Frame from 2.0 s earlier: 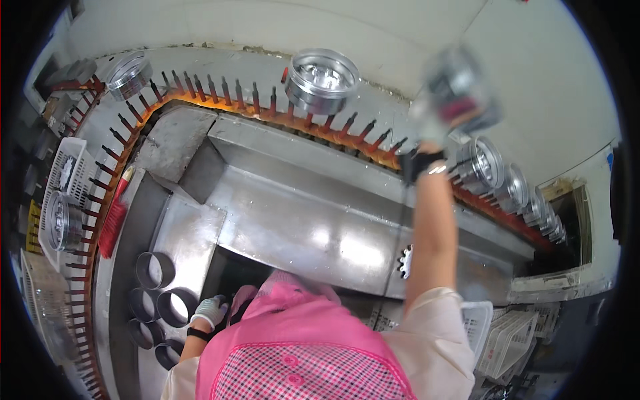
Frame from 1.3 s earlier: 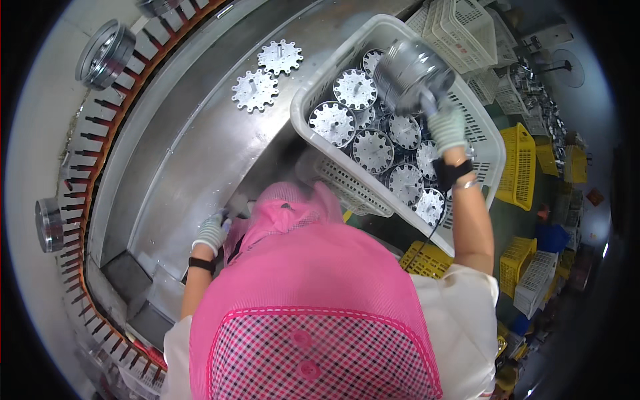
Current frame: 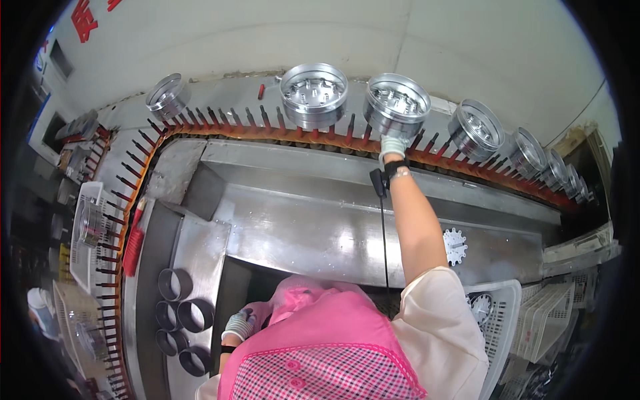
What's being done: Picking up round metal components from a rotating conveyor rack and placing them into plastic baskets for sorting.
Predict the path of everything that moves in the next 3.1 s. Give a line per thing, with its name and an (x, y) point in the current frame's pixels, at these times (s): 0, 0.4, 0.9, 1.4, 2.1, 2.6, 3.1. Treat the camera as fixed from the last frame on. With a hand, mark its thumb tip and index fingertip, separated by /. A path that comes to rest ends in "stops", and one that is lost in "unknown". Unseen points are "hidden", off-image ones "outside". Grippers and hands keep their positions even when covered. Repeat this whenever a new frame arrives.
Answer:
round silver metal component: (396, 106) (463, 176) (515, 262) (477, 304) hidden hidden hidden
round silver metal component: (476, 130) (476, 130) (476, 130) (476, 130) (446, 102) (397, 79) (544, 241)
round silver metal component: (525, 153) (525, 153) hidden hidden (488, 133) (477, 53) (491, 340)
left hand: (253, 314)/(251, 309) (263, 286)/(260, 279) (290, 274)/(291, 269) (316, 264)/(316, 258) (414, 146)/(408, 133) (372, 118)/(368, 105) (518, 227)/(525, 228)
right hand: (384, 119)/(402, 110) (397, 72)/(413, 62) (517, 272)/(522, 271) (486, 287)/(490, 288) (476, 147)/(480, 144) (521, 176)/(528, 162) (485, 349)/(484, 353)

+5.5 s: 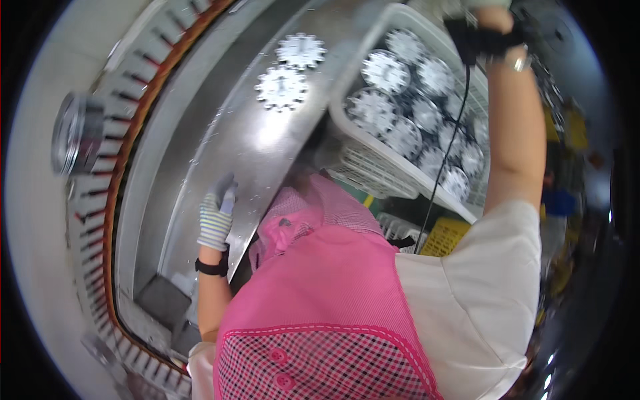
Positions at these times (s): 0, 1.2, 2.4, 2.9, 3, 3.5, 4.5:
round silver metal component: hidden outside (453, 85) (427, 91) (425, 89) (423, 83) (419, 74)
left hand: (231, 192)/(231, 179) (263, 208)/(257, 201) (276, 128)/(276, 122) (279, 121)/(277, 115) (282, 119)/(279, 114) (267, 150)/(261, 148) (267, 118)/(265, 114)
right hand: outside (281, 20)/(279, 8) (461, 76)/(468, 80) (432, 84)/(434, 85) (432, 83)/(436, 83) outside outside

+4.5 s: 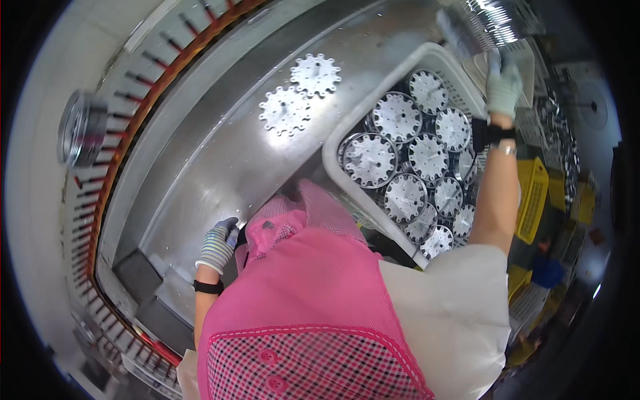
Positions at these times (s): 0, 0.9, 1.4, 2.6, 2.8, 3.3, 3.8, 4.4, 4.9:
left hand: (233, 230)/(233, 220) (264, 170)/(260, 150) (144, 292)/(138, 284) outside outside/(151, 394) (202, 328)/(194, 321) (133, 45)/(145, 32) outside outside
right hand: (489, 52)/(498, 49) (481, 113)/(482, 108) (261, 136)/(262, 121) outside outside unknown

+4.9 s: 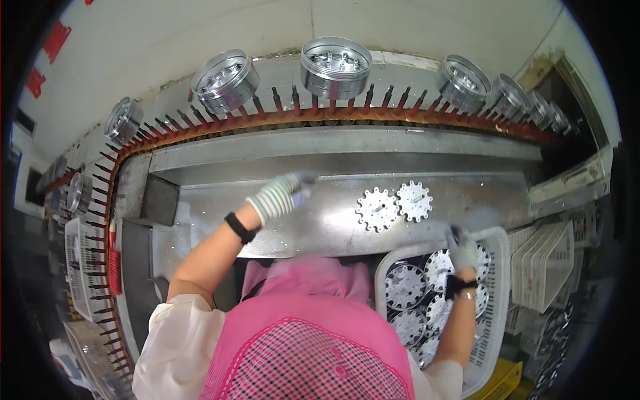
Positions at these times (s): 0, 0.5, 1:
round silver metal component: (336, 68) (310, 67) (309, 39)
round silver metal component: (463, 83) (456, 85) (573, 100)
left hand: (309, 192)/(315, 178) (320, 93)/(309, 75) (313, 58)/(305, 46)
right hand: (450, 234)/(454, 227) (436, 103)/(445, 99) (536, 134)/(537, 130)

